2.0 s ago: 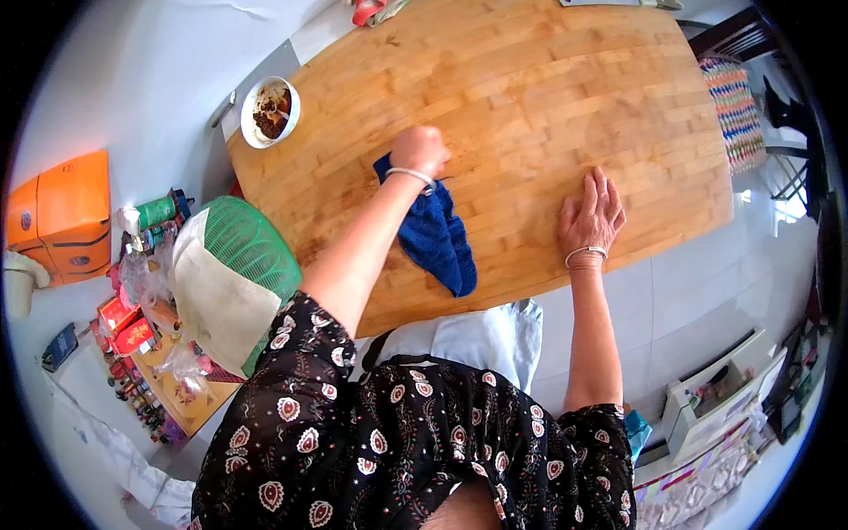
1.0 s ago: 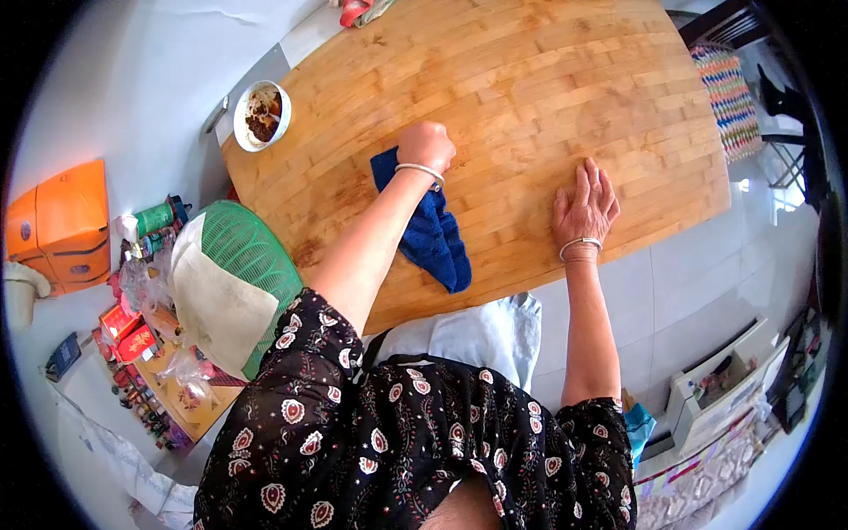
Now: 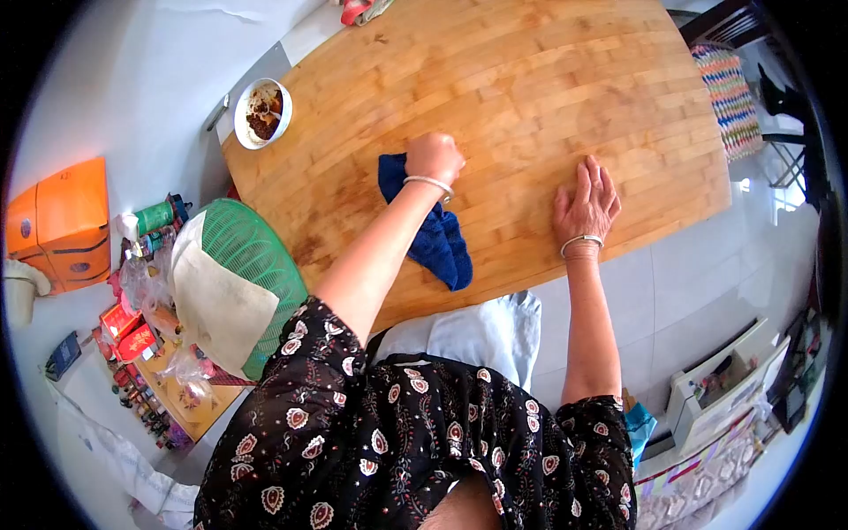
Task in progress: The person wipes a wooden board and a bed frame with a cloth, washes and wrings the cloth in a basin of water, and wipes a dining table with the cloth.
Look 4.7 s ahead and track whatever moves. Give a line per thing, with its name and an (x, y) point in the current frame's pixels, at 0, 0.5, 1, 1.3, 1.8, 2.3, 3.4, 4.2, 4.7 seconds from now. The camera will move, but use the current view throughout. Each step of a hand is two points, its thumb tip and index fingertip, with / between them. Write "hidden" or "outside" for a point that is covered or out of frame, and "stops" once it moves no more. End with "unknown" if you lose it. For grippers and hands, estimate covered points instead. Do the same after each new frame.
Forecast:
blue cloth: (433, 233) (433, 233) (433, 233) (433, 233) (433, 233) (433, 233) (439, 163) (379, 102) (377, 86)
left hand: (454, 158)/(450, 163) (449, 164)/(443, 168) (460, 157)/(456, 163) (457, 154)/(455, 160) (465, 174)/(460, 176) (455, 203)/(455, 211) (457, 200)/(464, 169) (390, 113)/(381, 91) (390, 113)/(381, 91)
right hand: (565, 189)/(583, 165) (568, 189)/(584, 164) (565, 191)/(583, 165) (564, 190)/(582, 165) (566, 189)/(584, 164) (564, 189)/(583, 165) (567, 187)/(583, 162) (636, 74)/(640, 39) (649, 17)/outside

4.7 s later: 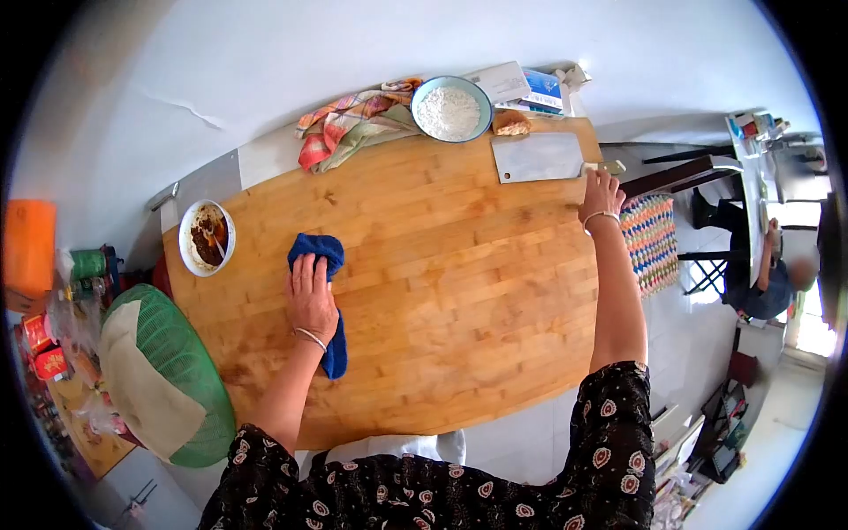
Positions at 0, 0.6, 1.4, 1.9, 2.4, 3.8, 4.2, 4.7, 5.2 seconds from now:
blue cloth: (321, 278) (309, 293) (275, 340) (273, 341) (274, 339) (278, 330) (277, 330) (278, 330) (385, 392)
steel cleaver: (547, 158) (528, 205) (396, 400) (385, 383) (414, 387) (424, 332) (410, 332) (421, 357) (485, 413)
left hand: (327, 283)/(322, 259) (323, 284)/(318, 259) (306, 313)/(303, 294) (306, 313)/(302, 293) (306, 314)/(303, 294) (306, 312)/(304, 293) (305, 311)/(303, 293) (307, 309)/(301, 288) (410, 392)/(427, 375)
right hand: (593, 203)/(591, 170) (557, 262)/(559, 245) (402, 451)/(405, 426) (382, 435)/(390, 406) (445, 436)/(437, 413) (481, 361)/(455, 345) (467, 359)/(436, 347) (474, 391)/(453, 376) (501, 458)/(503, 440)

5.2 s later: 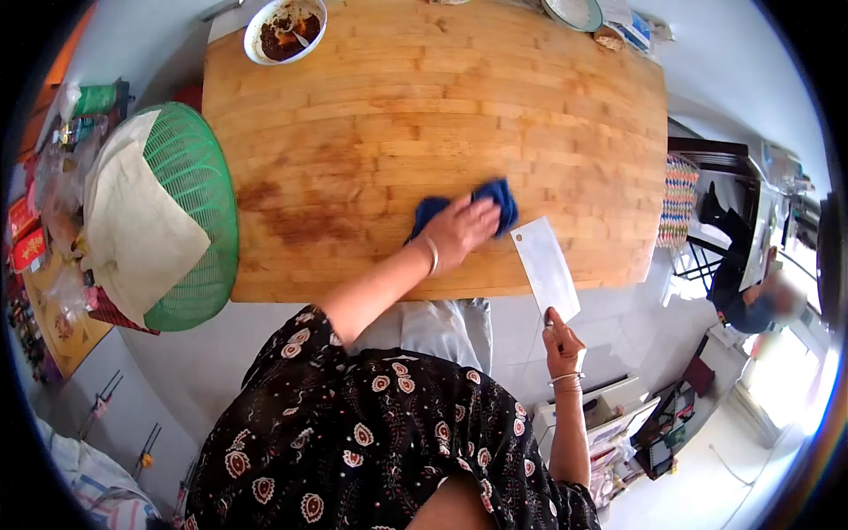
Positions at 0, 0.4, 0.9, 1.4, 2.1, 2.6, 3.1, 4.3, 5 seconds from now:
blue cloth: (474, 212) (366, 155) (503, 161) (512, 158) (597, 313) (641, 383) (669, 377) (706, 398) (714, 383)
steel cleaver: (547, 272) (538, 319) (607, 214) (637, 106) (637, 106) (637, 106) (637, 106) (637, 106) hidden
left hand: (471, 237)/(495, 221) (378, 157)/(382, 133) (513, 180)/(524, 160) (520, 182)/(528, 161) (612, 304)/(614, 302) (650, 384)/(648, 385) (682, 345)/(678, 345) (706, 354)/(703, 355) (722, 363)/(720, 363)
right hand: (547, 331)/(554, 309) (518, 368)/(530, 351) (586, 260)/(601, 242) (623, 176)/(637, 158) (580, 343)/(580, 336) (635, 377)/(634, 371) (670, 378)/(671, 375) (708, 405)/(708, 400) (716, 386)/(715, 382)

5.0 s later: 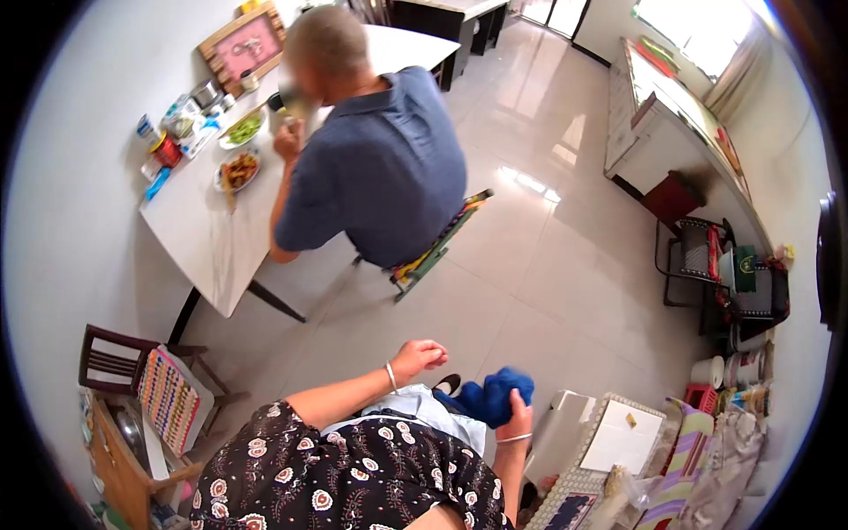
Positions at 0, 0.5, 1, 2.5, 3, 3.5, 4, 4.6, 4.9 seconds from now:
blue cloth: (493, 397) (573, 269) (608, 207) (669, 98) (670, 103) (665, 97) (674, 102) (685, 114) (681, 110)
white fabric mask with strings: hidden hidden (682, 117) (682, 117) (682, 117) (682, 117) (685, 121) (673, 92) (664, 94)
left hand: (440, 351)/(446, 353) (514, 248)/(516, 254) (558, 159)/(560, 165) (616, 98)/(616, 102) (623, 90)/(623, 93) (665, 87)/(665, 87) (684, 122)/(686, 119) (675, 91)/(675, 90) (665, 92)/(666, 91)
right hand: (515, 390)/(511, 378) (592, 261)/(586, 256) (618, 203)/(614, 202) (675, 97)/(673, 98) (675, 104)/(680, 110) (655, 92)/(658, 90) (671, 101)/(671, 99) (679, 111)/(680, 108) (677, 109)/(677, 106)

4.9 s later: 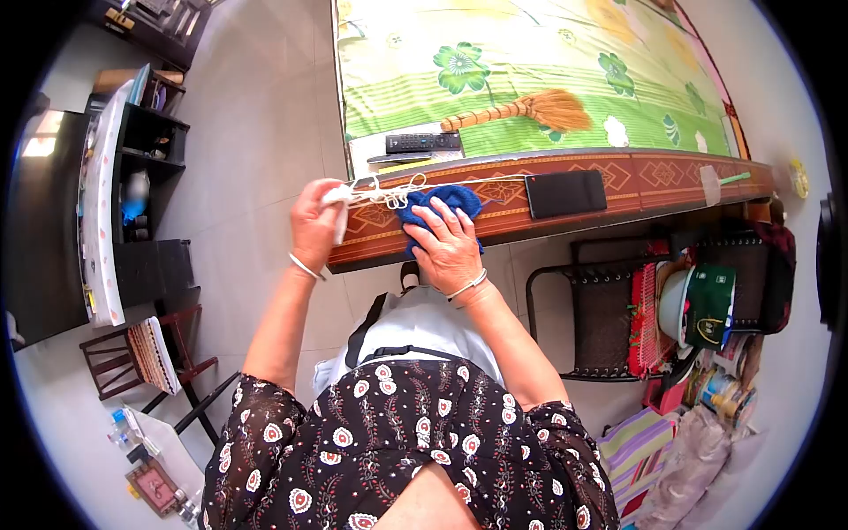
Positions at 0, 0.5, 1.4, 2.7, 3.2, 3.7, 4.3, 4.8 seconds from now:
blue cloth: (441, 212) (473, 219) (495, 203) (613, 181) (675, 181) (695, 179) (692, 174) (695, 172)
white fabric mask with strings: (339, 209) (356, 223) stops
black smartphone: (566, 193) (566, 193) (516, 171) (438, 208) stops
left hand: (338, 201)/(340, 185) (479, 217)/(479, 182) (495, 200)/(476, 159) (426, 233)/(417, 182) (573, 240)/(581, 205) (652, 221)/(664, 198) (648, 205)/(660, 181) (658, 199)/(667, 176)
right hand: (418, 248)/(411, 229) (417, 242)/(413, 220) (453, 243)/(450, 223) (582, 188)/(595, 168) (654, 178)/(665, 165) (679, 174)/(689, 165) stops

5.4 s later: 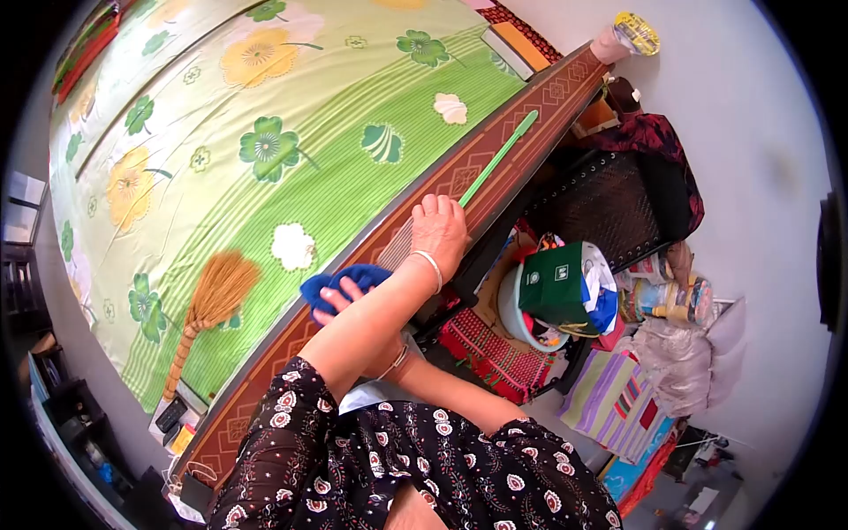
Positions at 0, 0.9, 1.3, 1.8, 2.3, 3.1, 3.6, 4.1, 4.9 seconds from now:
blue cloth: (344, 290) (493, 140) (373, 270) (539, 114) (567, 91) (589, 59) (583, 57) (553, 80) (357, 242)
green-handled fly swatter: (462, 203) (254, 200) (292, 214) (457, 173) (502, 127) (499, 108) (509, 111) (522, 120) (509, 151)
left hand: (463, 233)/(452, 208) (263, 208)/(259, 197) (310, 226)/(289, 230) (474, 186)/(464, 180) (519, 139)/(511, 132) (526, 140)/(520, 129) (528, 136)/(523, 128) (530, 134)/(518, 125) (497, 167)/(495, 155)
right hand: (329, 347)/(321, 313) (464, 151)/(474, 123) (361, 313)/(347, 277) (518, 124)/(528, 106) (549, 110)/(561, 92) (582, 61)/(591, 58) (575, 60)/(582, 56) (536, 89)/(546, 76) (393, 301)/(374, 285)

